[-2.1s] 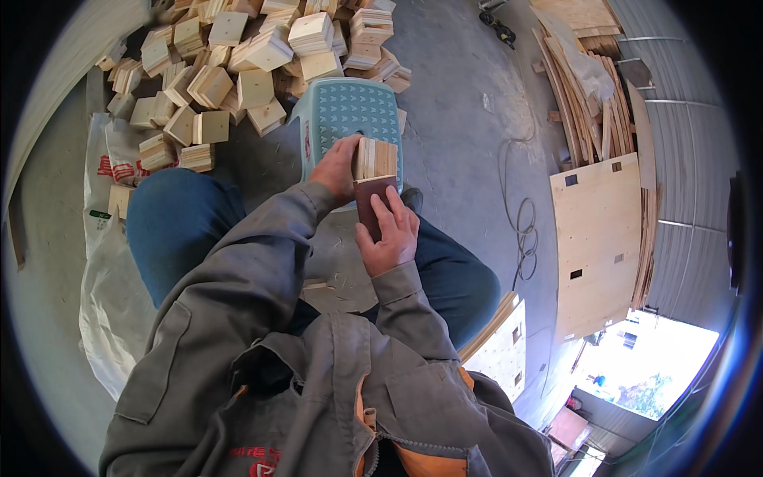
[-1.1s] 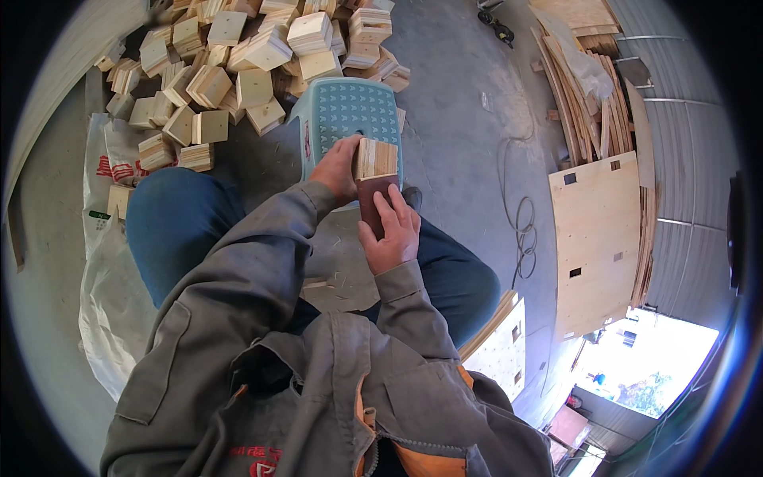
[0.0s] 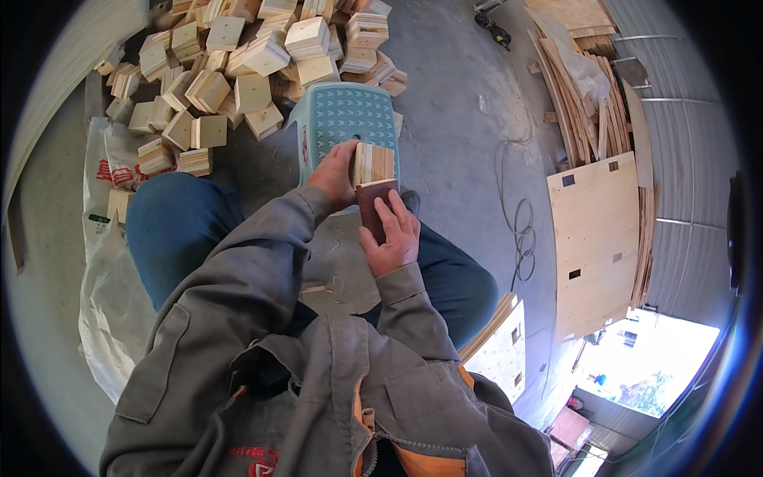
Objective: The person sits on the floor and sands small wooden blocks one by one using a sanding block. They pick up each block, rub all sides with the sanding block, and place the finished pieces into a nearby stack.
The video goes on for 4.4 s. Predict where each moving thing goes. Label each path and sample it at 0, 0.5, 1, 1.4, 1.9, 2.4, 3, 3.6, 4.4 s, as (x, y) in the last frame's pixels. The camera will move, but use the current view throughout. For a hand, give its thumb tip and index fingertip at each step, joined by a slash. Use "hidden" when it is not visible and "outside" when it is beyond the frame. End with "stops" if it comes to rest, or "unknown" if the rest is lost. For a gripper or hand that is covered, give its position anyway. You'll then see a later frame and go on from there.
layered plywood block: (374, 165) (370, 168) (373, 170) (370, 167) (365, 168) (365, 167) (359, 157) (352, 171) (363, 170)
reddish-brown sanding block: (378, 207) (398, 134) (399, 220) (399, 225) (399, 225) (396, 220) (386, 203) (387, 198) (392, 137)
left hand: (373, 191)/(358, 141) (363, 197)/(357, 143) (363, 198)/(358, 142) (365, 184)/(349, 140) (359, 173)/(349, 147) (359, 171)/(352, 149) (346, 174)/(339, 135) (340, 197)/(336, 137) (359, 195)/(352, 144)
right hand: (365, 234)/(377, 201) (387, 149)/(403, 125) (389, 228)/(410, 202) (391, 231)/(410, 212) (394, 229)/(410, 210) (391, 224)/(406, 204) (378, 205)/(394, 188) (372, 217)/(395, 191) (381, 151)/(394, 125)

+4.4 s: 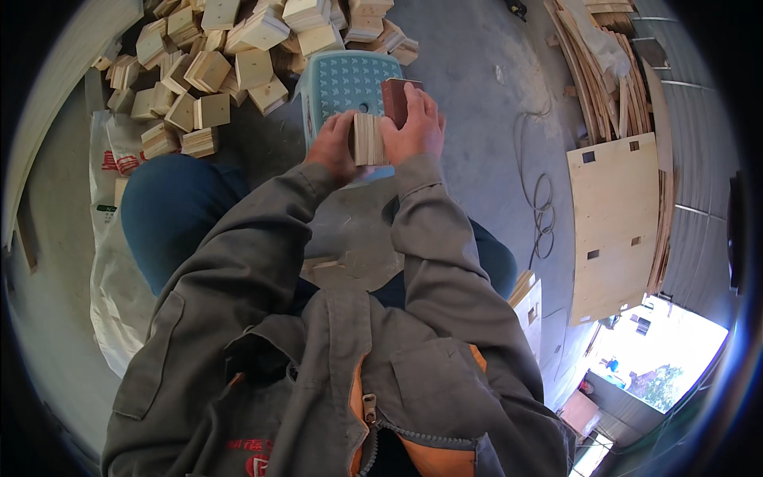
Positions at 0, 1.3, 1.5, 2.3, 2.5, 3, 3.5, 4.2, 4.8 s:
reddish-brown sanding block: (401, 104) (386, 177) (386, 171) (393, 171) (393, 153) (387, 131) (386, 134) (383, 181) (399, 96)
right hand: (389, 119)/(402, 91) (371, 200)/(384, 165) (372, 190)/(387, 156) (377, 191)/(390, 159) (375, 172)/(389, 141) (368, 154)/(382, 123) (374, 152)/(386, 121) (370, 206)/(381, 170) (387, 114)/(402, 87)

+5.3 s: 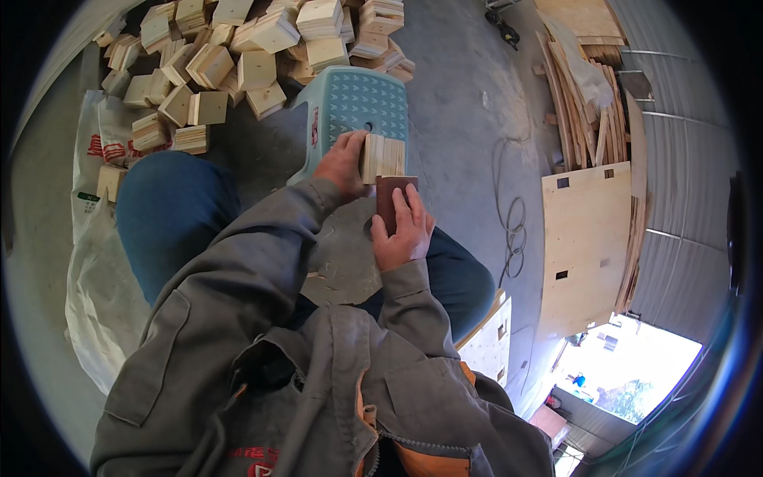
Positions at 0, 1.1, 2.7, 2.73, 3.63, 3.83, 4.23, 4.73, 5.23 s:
reddish-brown sanding block: (395, 203) (397, 197) (416, 123) (415, 127) (416, 124) (416, 119) (409, 202) (412, 133) (398, 167)
right hand: (379, 221)/(397, 191) (381, 216)/(399, 185) (402, 137)/(419, 114) (400, 143)/(418, 120) (403, 139)/(418, 115) (403, 135)/(419, 111) (392, 216)/(412, 188) (398, 149)/(414, 124) (382, 186)/(400, 157)

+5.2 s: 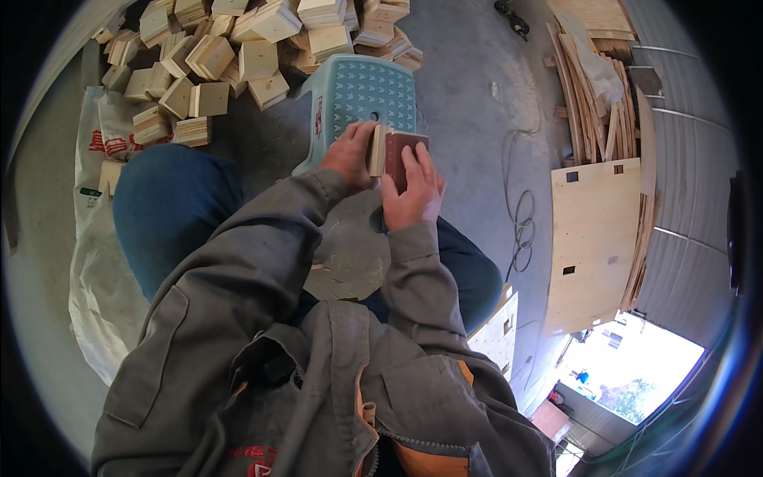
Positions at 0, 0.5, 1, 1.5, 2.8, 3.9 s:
reddish-brown sanding block: (404, 159) (411, 159) (422, 121) (409, 198) stops
right hand: (388, 178)/(407, 148) (395, 178)/(413, 149) (405, 139)/(421, 115) (393, 215)/(410, 185) stops

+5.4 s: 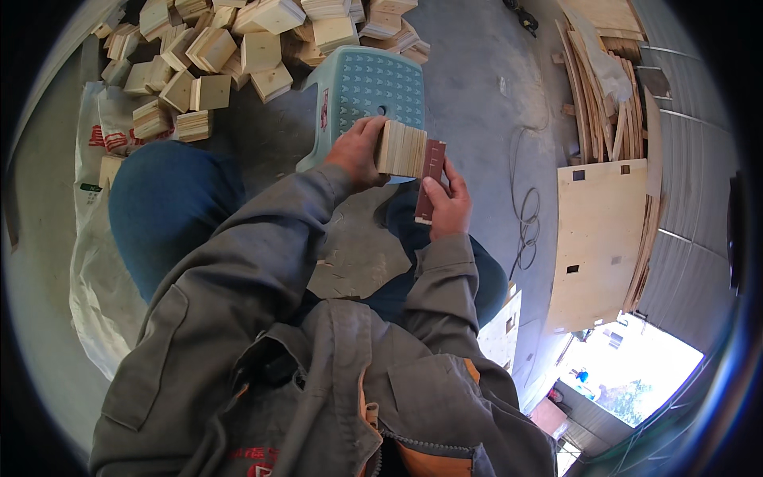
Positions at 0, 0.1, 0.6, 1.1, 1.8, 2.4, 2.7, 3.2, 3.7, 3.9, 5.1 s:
layered plywood block: (402, 150) (402, 150) (398, 149) (396, 136) (403, 145) stops
reddish-brown sanding block: (430, 180) (435, 158) (426, 165) (409, 169) (412, 190) (433, 201) (419, 175) (415, 168) hidden hidden (417, 165)
left hand: (385, 172)/(385, 118) (385, 174)/(386, 119) (386, 172)/(386, 118) (391, 168)/(386, 118) (388, 172)/(387, 119) (376, 177)/(380, 111) (354, 163)/(347, 131) (364, 164)/(355, 164) (365, 167)/(356, 165) (367, 163)/(357, 163) (360, 166)/(345, 130)
right hand: (424, 181)/(440, 159) (428, 159)/(442, 138) (413, 173)/(436, 145) (392, 191)/(410, 158) (395, 210)/(411, 185) (409, 218)/(434, 194) (399, 197)/(422, 171) (396, 192)/(417, 165) unknown

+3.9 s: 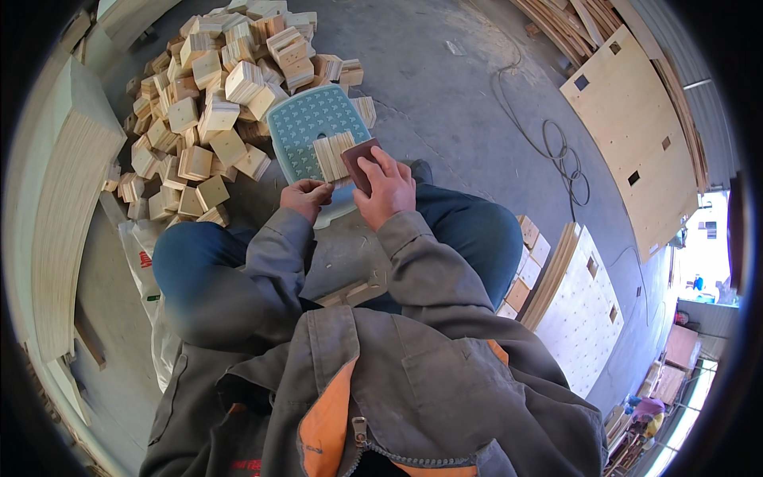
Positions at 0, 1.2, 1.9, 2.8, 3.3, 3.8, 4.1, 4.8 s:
reddish-brown sanding block: hidden (360, 161) (359, 161) (362, 162) (383, 155) (382, 159) (380, 164) (357, 164)
left hand: (331, 184)/(327, 188) (326, 189)/(303, 169) (324, 187)/(315, 176) (324, 178)/(295, 152) (333, 186)/(317, 131) (326, 196)/(323, 154) (331, 201)/(308, 149) (345, 190)/(322, 147)

